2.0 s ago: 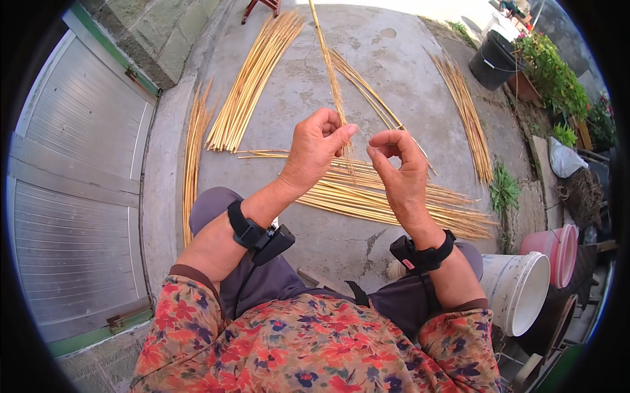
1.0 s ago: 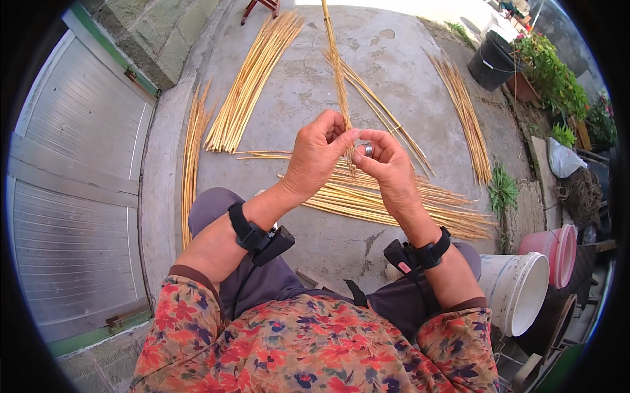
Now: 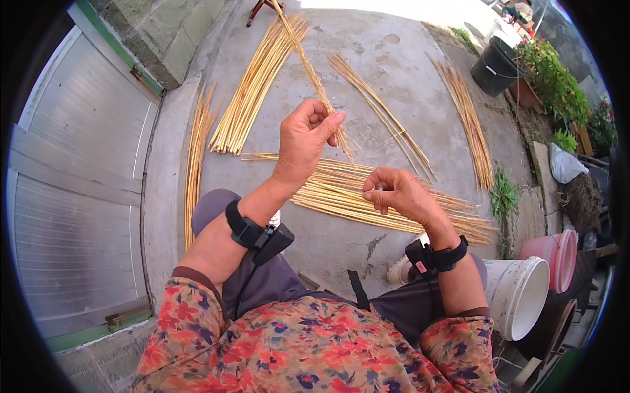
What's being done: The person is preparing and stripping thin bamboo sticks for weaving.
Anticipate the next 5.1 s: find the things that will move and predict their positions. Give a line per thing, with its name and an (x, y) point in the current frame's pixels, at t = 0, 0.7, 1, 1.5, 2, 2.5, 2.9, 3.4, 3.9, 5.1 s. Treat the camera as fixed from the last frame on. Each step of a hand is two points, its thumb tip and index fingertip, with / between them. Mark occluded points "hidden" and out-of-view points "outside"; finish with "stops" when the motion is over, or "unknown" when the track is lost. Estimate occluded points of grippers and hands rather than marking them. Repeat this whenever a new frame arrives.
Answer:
yellow stalk with frayed tip: (308, 67) (333, 75) (334, 75) (303, 66) (313, 73) (333, 81) (335, 83) stops
left hand: (344, 115)/(334, 121) (364, 125)/(349, 131) (364, 127)/(350, 132) (346, 111)/(337, 117) (351, 126)/(353, 124) (359, 139)/(364, 136) (360, 142)/(364, 140) stops
right hand: (364, 198)/(366, 195) (363, 163)/(367, 153) (363, 159)/(367, 152) (351, 213)/(350, 205) (388, 167)/(383, 162) (377, 169)/(374, 165) (379, 170)/(376, 163) (379, 169)/(374, 162) (375, 171)/(374, 165) (374, 173)/(370, 168)

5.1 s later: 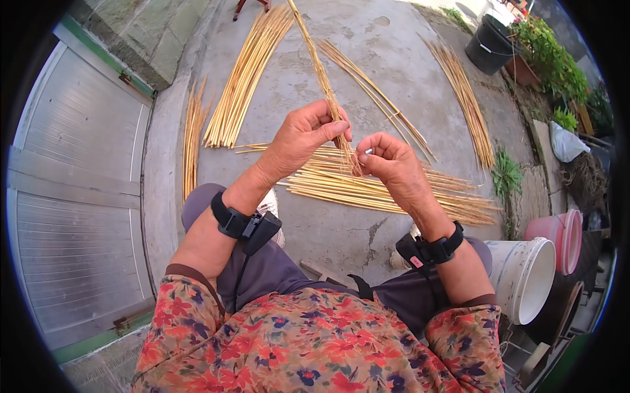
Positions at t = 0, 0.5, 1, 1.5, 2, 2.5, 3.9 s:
yellow stalk with frayed tip: (318, 65) (318, 65) (319, 67) (289, 63) (309, 67) (307, 69) (290, 63)
left hand: (344, 124)/(347, 126) (343, 124)/(346, 126) (345, 125)/(348, 127) (320, 110)/(323, 108) (338, 118)/(340, 118) (336, 120)/(337, 121) (325, 113)/(328, 109)
right hand: (362, 155)/(358, 150) (359, 155)/(355, 151) (363, 152)/(359, 148) (357, 189)/(360, 184) (355, 159)/(355, 145) (351, 155)/(348, 146) (378, 147)/(378, 146)

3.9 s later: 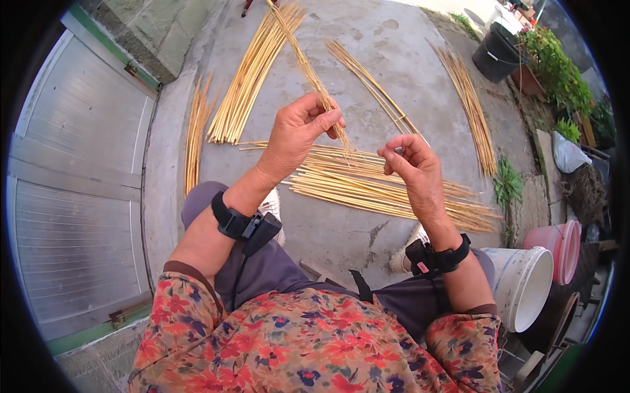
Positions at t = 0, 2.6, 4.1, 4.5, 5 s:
yellow stalk with frayed tip: (304, 63) (296, 62) (334, 65) stops
left hand: (338, 115)/(341, 111) (336, 120)/(337, 115) (360, 124)/(355, 125) (360, 126)/(351, 128) (358, 128)/(349, 131)
right hand: (388, 151)/(388, 150) (361, 149)/(356, 140) (369, 166)/(373, 152) (367, 160)/(366, 149) (368, 157)/(366, 151)

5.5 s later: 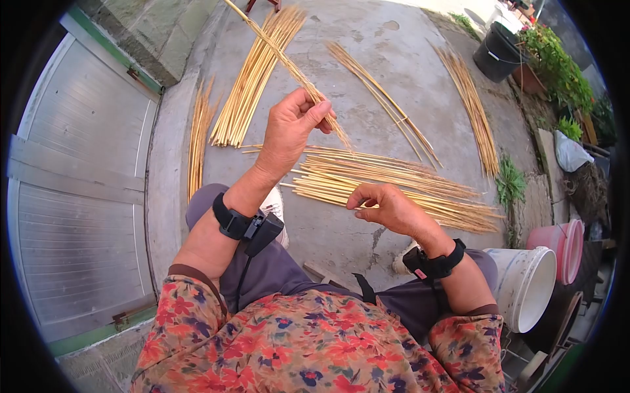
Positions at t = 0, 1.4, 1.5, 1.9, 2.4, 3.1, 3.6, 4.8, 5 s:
yellow stalk with frayed tip: (285, 62) (311, 63) (311, 63) (315, 65) (274, 60) (310, 61) (305, 62) (306, 64) (309, 67)
left hand: (328, 105)/(330, 107) (351, 123)/(353, 120) (350, 123)/(352, 120) (353, 127)/(353, 126) (325, 103)/(329, 105) (352, 118)/(355, 119) (348, 116)/(351, 117) stops
right hand: (358, 212)/(354, 203) (365, 156)/(366, 151) (366, 156)/(366, 150) (368, 155)/(367, 149) (362, 197)/(363, 194) (380, 156)/(378, 141) (375, 155)/(372, 140) (378, 157)/(374, 146) (374, 157)/(371, 149)

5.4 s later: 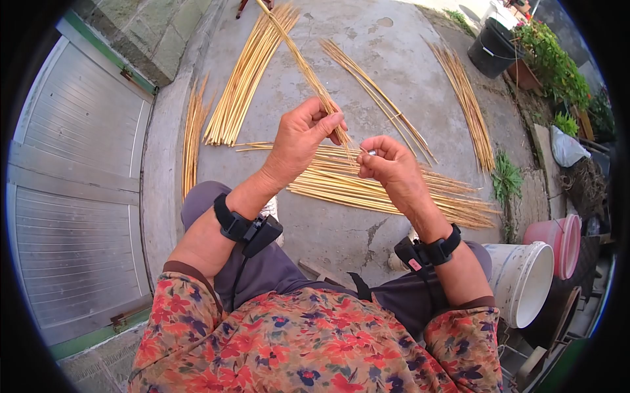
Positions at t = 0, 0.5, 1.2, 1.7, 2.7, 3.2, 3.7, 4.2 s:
yellow stalk with frayed tip: (303, 64) (312, 64) (350, 62) (426, 109) (436, 134) (386, 147) (360, 154) (375, 140)
left hand: (341, 118)/(343, 117) (346, 126)/(349, 124) (345, 145)/(352, 150) (354, 183)/(352, 190) (334, 164)/(333, 165) (319, 149)/(318, 143) (314, 149)/(314, 143) (261, 129)/(265, 121)
right hand: (362, 156)/(359, 149) (365, 160)/(360, 155) (383, 159)/(375, 151) (404, 125)/(393, 123) (420, 129)/(406, 129) (411, 154)/(400, 162) (405, 173)/(404, 164) (428, 167)/(427, 161)

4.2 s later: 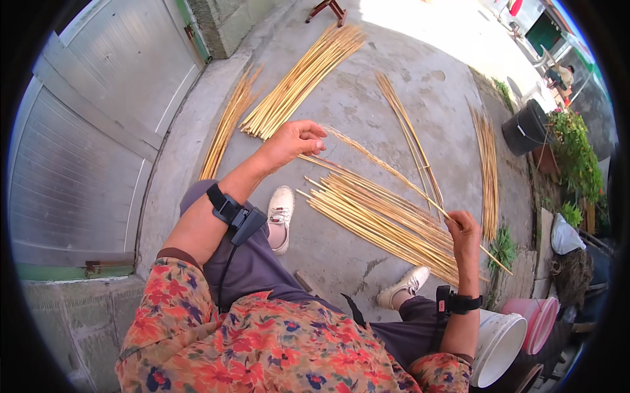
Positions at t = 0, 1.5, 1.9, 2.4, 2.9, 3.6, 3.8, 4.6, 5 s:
yellow stalk with frayed tip: (413, 187) (347, 118) (425, 137) (419, 138) (417, 135) (421, 147) stops
thin reddish-tinged stalk: hidden hidden (363, 171) (363, 171) (363, 171) (363, 171) (373, 177) (445, 170) (442, 200)
left hand: (324, 142)/(326, 136) (362, 127)/(368, 134) (365, 217)/(366, 209) (366, 214)/(366, 205) (361, 215)/(360, 206) (352, 220)/(358, 208) (352, 221)/(359, 210) (397, 199)/(402, 206) (411, 222)/(410, 230)
right hand: (448, 223)/(450, 218) (416, 215)/(413, 209) (447, 197)/(448, 194) (428, 182)/(429, 178) (430, 179)/(429, 173) (377, 191)/(375, 190) (379, 193)/(376, 191) (469, 146)/(463, 143) (468, 174)/(466, 173)

